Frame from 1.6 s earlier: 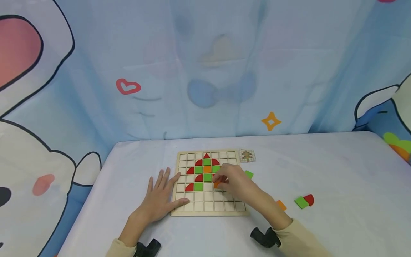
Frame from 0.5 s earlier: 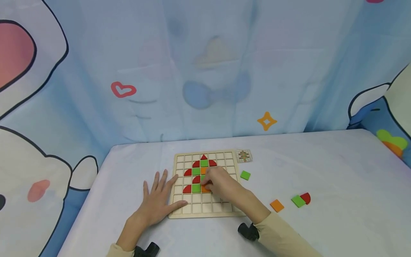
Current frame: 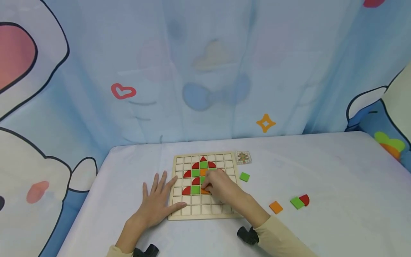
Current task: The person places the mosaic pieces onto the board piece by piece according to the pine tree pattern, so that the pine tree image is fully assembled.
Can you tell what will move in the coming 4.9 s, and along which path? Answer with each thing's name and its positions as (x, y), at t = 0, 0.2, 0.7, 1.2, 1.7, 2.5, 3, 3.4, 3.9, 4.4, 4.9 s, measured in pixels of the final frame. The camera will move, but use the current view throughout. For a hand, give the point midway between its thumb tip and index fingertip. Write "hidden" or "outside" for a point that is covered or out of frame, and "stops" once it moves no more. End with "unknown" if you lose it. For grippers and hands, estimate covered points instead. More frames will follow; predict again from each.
green square tile: (245, 177) (245, 177) (245, 177) (245, 177) (243, 176) (244, 176) (222, 176) (213, 187) stops
right hand: (215, 187) (216, 187) (220, 187) (248, 175) (252, 176) (252, 177) (232, 176) (222, 184) stops

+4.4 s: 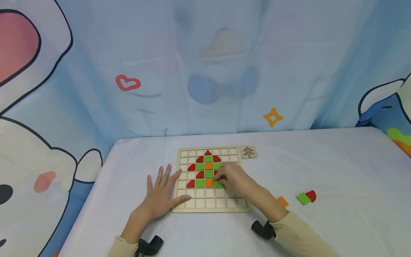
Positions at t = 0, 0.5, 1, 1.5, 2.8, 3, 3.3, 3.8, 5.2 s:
red quarter-circle tile: (311, 196) (311, 196) (311, 196) hidden (314, 195) (316, 197) (311, 189) (263, 186) (228, 183)
right hand: (228, 180) (229, 180) (236, 184) (291, 192) (319, 196) (320, 198) (313, 191) (269, 186) (237, 182)

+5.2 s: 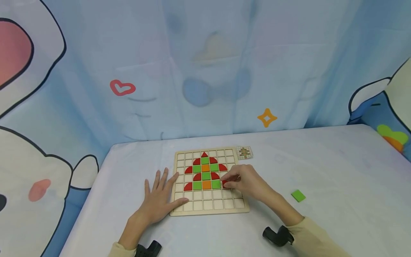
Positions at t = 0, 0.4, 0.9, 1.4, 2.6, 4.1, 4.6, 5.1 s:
green square tile: (299, 196) (299, 196) (299, 196) (299, 196) (302, 194) (230, 190) (209, 195) (207, 196)
right hand: (234, 182) (233, 181) (234, 181) (237, 183) (309, 192) (238, 187) (218, 190) (216, 192)

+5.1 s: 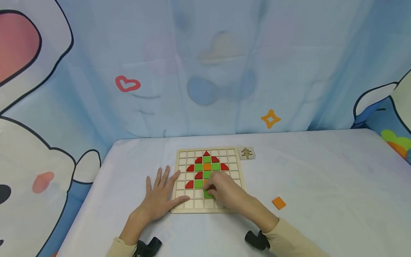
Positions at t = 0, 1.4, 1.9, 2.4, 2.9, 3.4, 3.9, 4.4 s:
orange square tile: (279, 203) (279, 203) (278, 200) (280, 201) (277, 200) (238, 189) (210, 201) (208, 204)
right hand: (217, 191) (270, 202) (283, 202) (286, 201) (284, 199) (246, 190) (219, 197) (217, 200)

